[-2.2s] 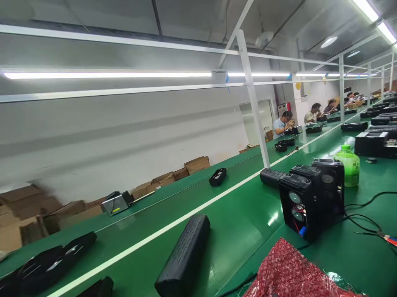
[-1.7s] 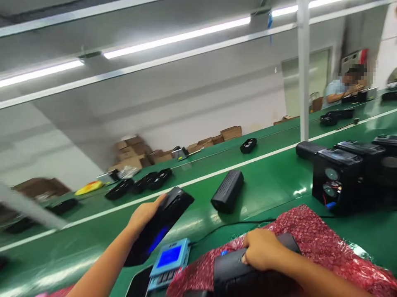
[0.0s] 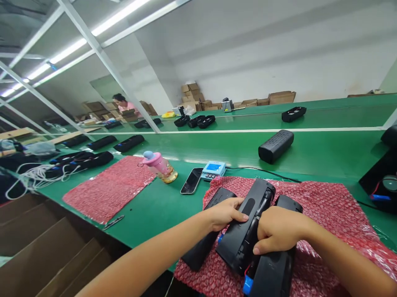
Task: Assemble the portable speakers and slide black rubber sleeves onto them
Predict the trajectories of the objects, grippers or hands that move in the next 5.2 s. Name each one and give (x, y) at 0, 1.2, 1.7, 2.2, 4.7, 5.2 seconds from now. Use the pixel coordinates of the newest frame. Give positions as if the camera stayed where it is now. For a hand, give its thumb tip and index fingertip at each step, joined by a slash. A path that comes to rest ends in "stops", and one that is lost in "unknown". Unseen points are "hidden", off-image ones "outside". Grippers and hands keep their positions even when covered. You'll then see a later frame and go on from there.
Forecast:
long black speaker housing with drivers: (247, 224) (219, 233) (227, 242) (234, 250) hidden (194, 231)
black speaker housing with drivers and battery: (276, 252) (301, 256) (272, 283) stops
black textured speaker cover: (208, 231) (208, 231) (202, 230) (190, 211) (330, 254) (339, 242)
left hand: (251, 224)/(253, 211) (241, 229)/(249, 217) unknown
right hand: (255, 251)/(269, 251) (316, 252)/(324, 267) (214, 223)/(198, 215) (195, 222)/(185, 196) (395, 261)/(279, 217) outside/(289, 204)

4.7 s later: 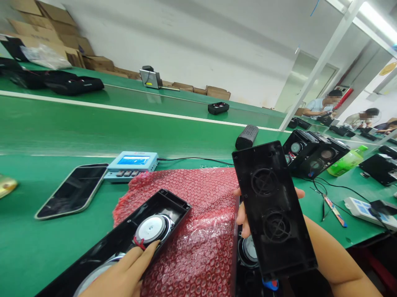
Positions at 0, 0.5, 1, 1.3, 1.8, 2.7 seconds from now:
long black speaker housing with drivers: hidden (99, 273) (95, 291) stops
black speaker housing with drivers and battery: (251, 256) (251, 256) (237, 258) (198, 270) outside (182, 295)
black textured speaker cover: (273, 208) (276, 200) (319, 236) (245, 236) (236, 236) (241, 233)
right hand: (303, 194)/(239, 195) (310, 186)/(246, 181) (303, 227)/(269, 186) (269, 219)/(229, 219) (262, 215)/(222, 217) (264, 216)/(225, 218)

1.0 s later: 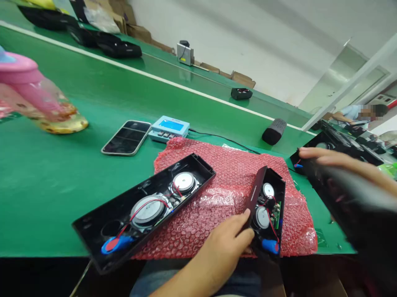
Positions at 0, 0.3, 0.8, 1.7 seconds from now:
black speaker housing with drivers and battery: (268, 212) (232, 212) (214, 231) (211, 229)
black textured speaker cover: (354, 210) (265, 206) (258, 205) (262, 205)
left hand: (247, 239)/(254, 234) (228, 226)/(234, 202) (234, 232)/(235, 201) (233, 230)/(236, 205)
right hand: (327, 208)/(304, 165) (285, 201)/(250, 190) (278, 196)/(242, 188) (279, 198)/(244, 190)

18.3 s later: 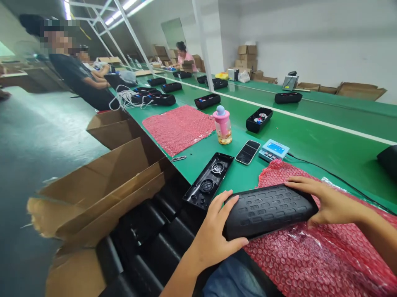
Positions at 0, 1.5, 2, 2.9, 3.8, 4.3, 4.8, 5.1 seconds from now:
long black textured speaker cover: (270, 210) (272, 209) (274, 212) (275, 210) (275, 212) (272, 212) (282, 232) (277, 216)
left hand: (244, 237)/(238, 197) (249, 234)/(246, 203) (250, 239)/(248, 205) (251, 237)/(245, 203) (251, 238)/(246, 206) (249, 237)/(251, 207) (332, 228)/(336, 185) (306, 214)/(311, 182)
right hand: (306, 223)/(286, 183) (307, 222)/(289, 185) (311, 219)/(290, 185) (300, 183)/(289, 179) (299, 180)/(290, 182) (299, 186)/(291, 185) (300, 187)/(292, 186) (315, 193)/(305, 180)

